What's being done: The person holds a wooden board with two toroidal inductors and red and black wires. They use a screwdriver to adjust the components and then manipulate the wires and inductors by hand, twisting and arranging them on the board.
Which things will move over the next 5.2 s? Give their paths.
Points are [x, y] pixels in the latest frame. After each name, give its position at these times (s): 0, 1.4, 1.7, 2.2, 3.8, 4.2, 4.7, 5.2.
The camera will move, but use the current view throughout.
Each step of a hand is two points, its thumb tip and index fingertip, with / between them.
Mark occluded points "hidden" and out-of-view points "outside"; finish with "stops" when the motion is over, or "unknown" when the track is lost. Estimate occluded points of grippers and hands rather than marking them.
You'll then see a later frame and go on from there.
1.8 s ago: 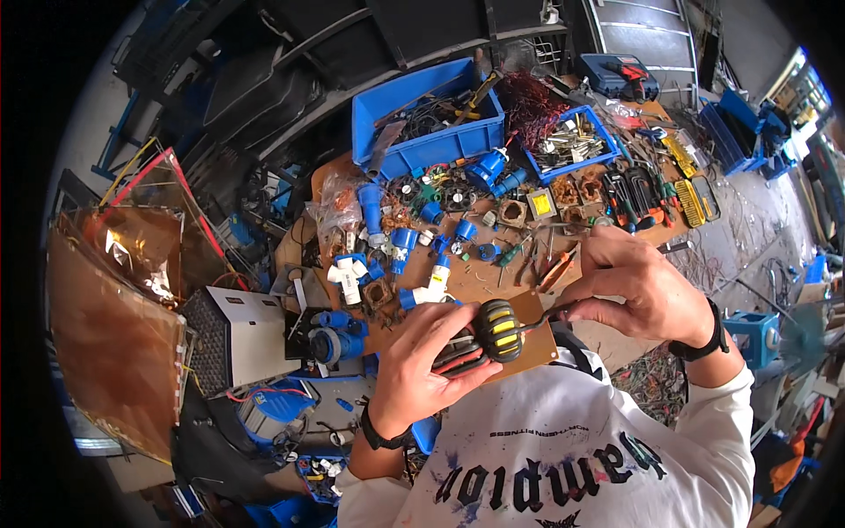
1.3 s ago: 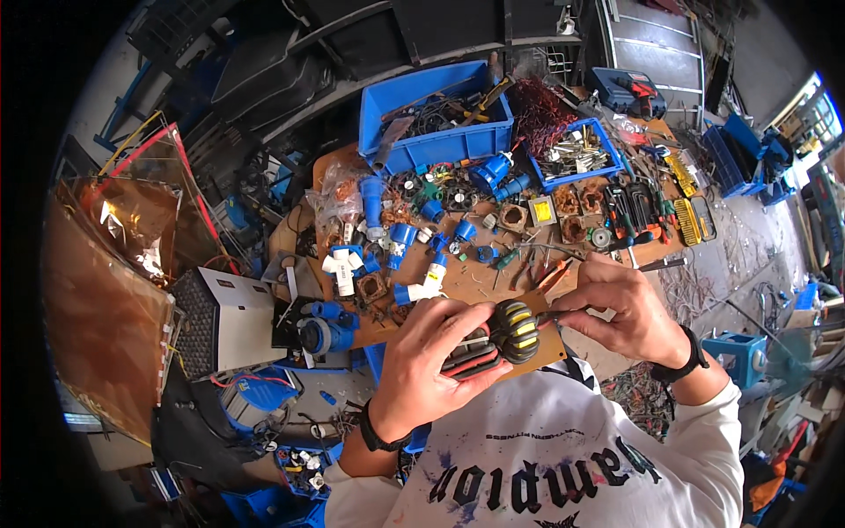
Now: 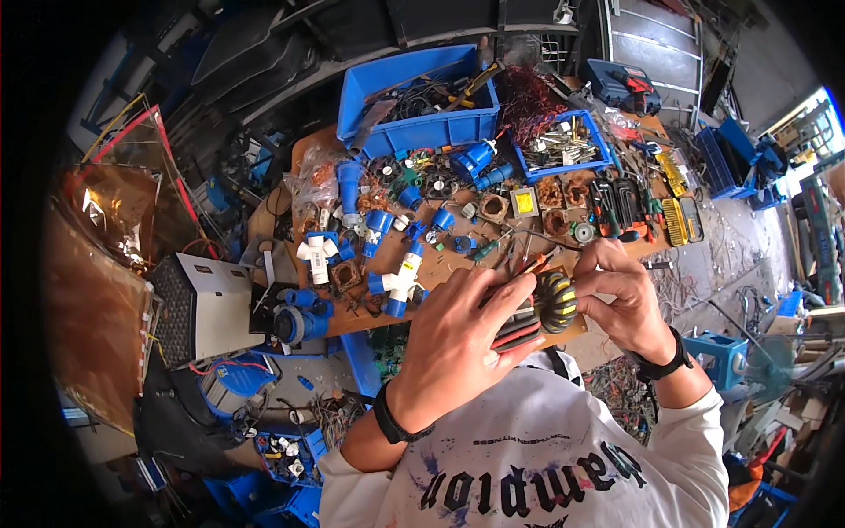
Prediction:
wooden board with two toroidal inductors and wires: [543, 310] [680, 269] [678, 270] [685, 251] [655, 240] [667, 232] [695, 246] [711, 252]
left hand: [531, 339]/[535, 280] [653, 298]/[682, 240] [660, 296]/[678, 239] [666, 254]/[674, 236] [638, 236]/[640, 227] [660, 229]/[653, 212] [720, 288]/[694, 190] [728, 283]/[703, 213]
right hand: [565, 311]/[569, 297] [687, 294]/[691, 237] [682, 293]/[688, 236] [680, 276]/[690, 220] [722, 257]/[756, 210] [669, 285]/[669, 198] [675, 300]/[685, 200] [728, 300]/[691, 200]

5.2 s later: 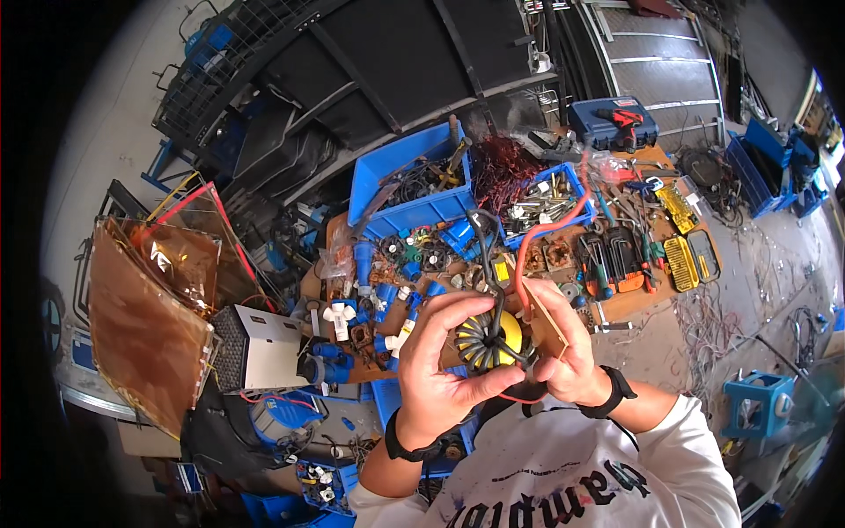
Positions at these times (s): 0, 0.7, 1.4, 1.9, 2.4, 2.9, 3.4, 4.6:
wooden board with two toroidal inductors and wires: [507, 338] [501, 328] [497, 332] [495, 331] [497, 331] [500, 318] [507, 327] [522, 287]
left hand: [525, 373]/[482, 300] [521, 360]/[475, 296] [506, 338]/[464, 307] [505, 323]/[465, 306] [498, 338]/[468, 303] [510, 355]/[466, 290] [513, 380]/[461, 301] [521, 302]/[494, 262]
right hand: [535, 391]/[521, 277] [522, 359]/[507, 277] [514, 357]/[492, 294] [515, 351]/[491, 291] [509, 368]/[500, 282] [519, 347]/[510, 270] [520, 365]/[513, 269] [553, 306]/[514, 256]

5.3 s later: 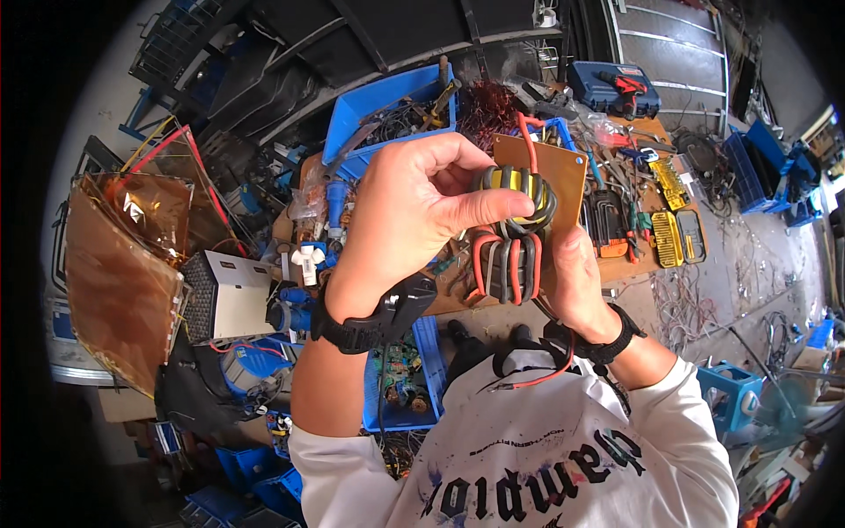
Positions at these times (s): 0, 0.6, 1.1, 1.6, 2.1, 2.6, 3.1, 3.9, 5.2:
wooden board with two toroidal inductors and wires: [522, 222] [524, 229] [522, 232] [520, 221] [513, 224] [531, 214] [540, 181] [434, 170] [372, 225]
left hand: [522, 205]/[496, 179] [533, 236]/[500, 188] [524, 259]/[486, 199] [527, 276]/[450, 181] [529, 280]/[492, 222] [510, 289]/[473, 224] [475, 351]/[464, 307] [362, 292]/[362, 273] [336, 272]/[324, 260]
right hand: [572, 232]/[507, 188] [589, 243]/[506, 197] [584, 257]/[508, 200] [577, 247]/[519, 178] [553, 249]/[520, 188] [574, 208]/[526, 185] [588, 181]/[526, 170] [474, 160]/[412, 153] [397, 248]/[388, 201]

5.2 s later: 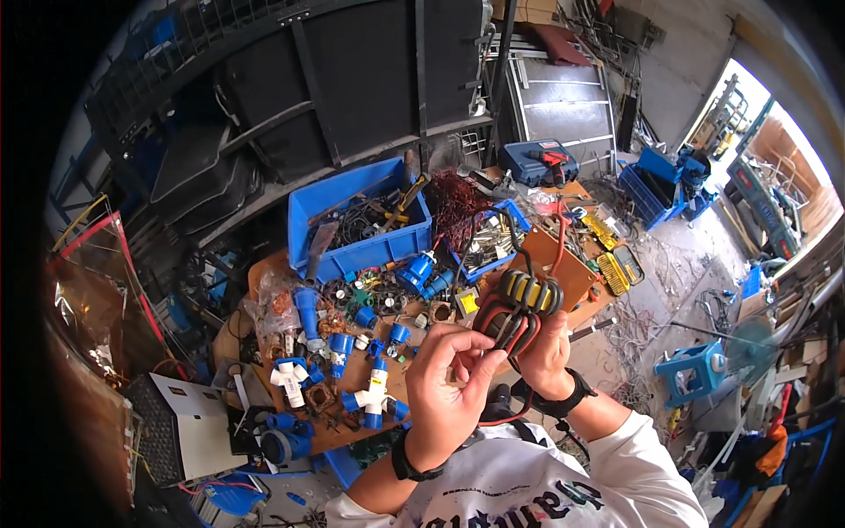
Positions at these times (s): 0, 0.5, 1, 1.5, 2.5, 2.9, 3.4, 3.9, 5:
wooden board with two toroidal inductors and wires: [528, 301] [532, 304] [521, 334] [504, 354] [483, 348] [479, 340] [480, 334] [478, 337] [518, 319]
left hand: [502, 354]/[487, 345] [499, 355]/[473, 321] [518, 383]/[466, 307] [524, 392]/[481, 323] [502, 388]/[465, 312] [487, 365]/[466, 309] [473, 358]/[464, 326] [485, 364]/[459, 319] [543, 327]/[506, 286]
right hand: [559, 313]/[506, 284] [564, 328]/[524, 278] [542, 370]/[515, 281] [524, 396]/[508, 298] [499, 392]/[498, 299] [496, 382]/[496, 293] [491, 363]/[494, 293] [493, 356]/[488, 301] [535, 355]/[524, 279]

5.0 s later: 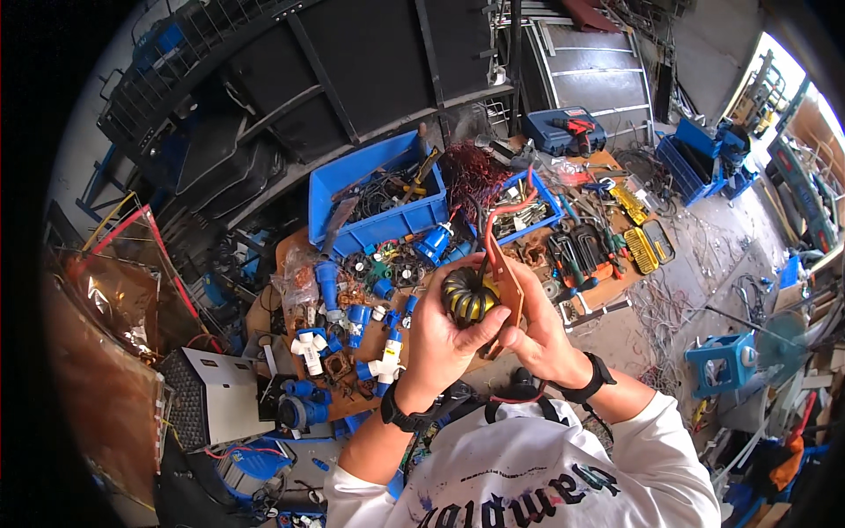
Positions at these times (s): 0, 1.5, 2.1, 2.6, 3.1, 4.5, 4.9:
wooden board with two toroidal inductors and wires: [483, 298] [576, 274] [582, 272] [575, 262] [576, 266] [586, 283] [574, 279]
left hand: [508, 309]/[477, 262] [556, 292]/[555, 246] [574, 287]/[567, 245] [586, 272]/[547, 247] [578, 258]/[540, 250] [581, 294]/[583, 255] [567, 295]/[557, 256]
right hand: [494, 340]/[496, 256] [618, 279]/[626, 262] [638, 307]/[641, 292] [640, 312]/[643, 299] [639, 314]/[649, 301] [621, 246]/[611, 218] [625, 271]/[629, 248]

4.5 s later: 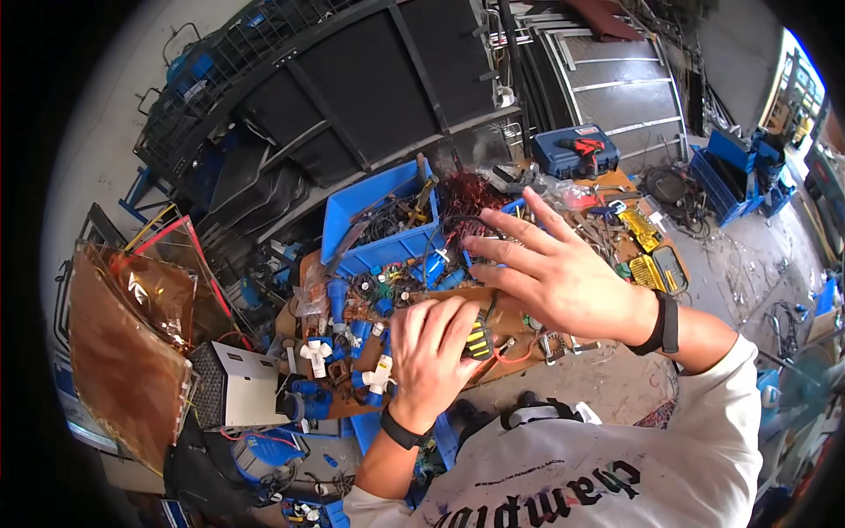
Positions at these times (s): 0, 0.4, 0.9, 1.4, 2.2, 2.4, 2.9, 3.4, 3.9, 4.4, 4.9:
wooden board with two toroidal inductors and wires: [483, 333] [464, 328] [475, 329] [478, 328] [476, 328] [474, 328] [479, 337] [480, 350] stops
left hand: [485, 341]/[472, 306] [472, 340]/[448, 305] [494, 345]/[464, 305] [492, 347]/[463, 305] [494, 347]/[461, 310] [496, 351]/[461, 306] [504, 360]/[463, 318] [505, 369]/[463, 331] [503, 369]/[460, 339] [506, 366]/[467, 337] [493, 362]/[460, 333]
right hand: [509, 300]/[492, 271] [523, 325]/[527, 301] [506, 335]/[510, 319] [507, 339]/[506, 324] [507, 337]/[497, 326] [515, 336]/[504, 319] [519, 347]/[506, 328] [509, 354]/[497, 344] [512, 345]/[506, 338] [508, 346]/[507, 340] [503, 353]/[475, 332]

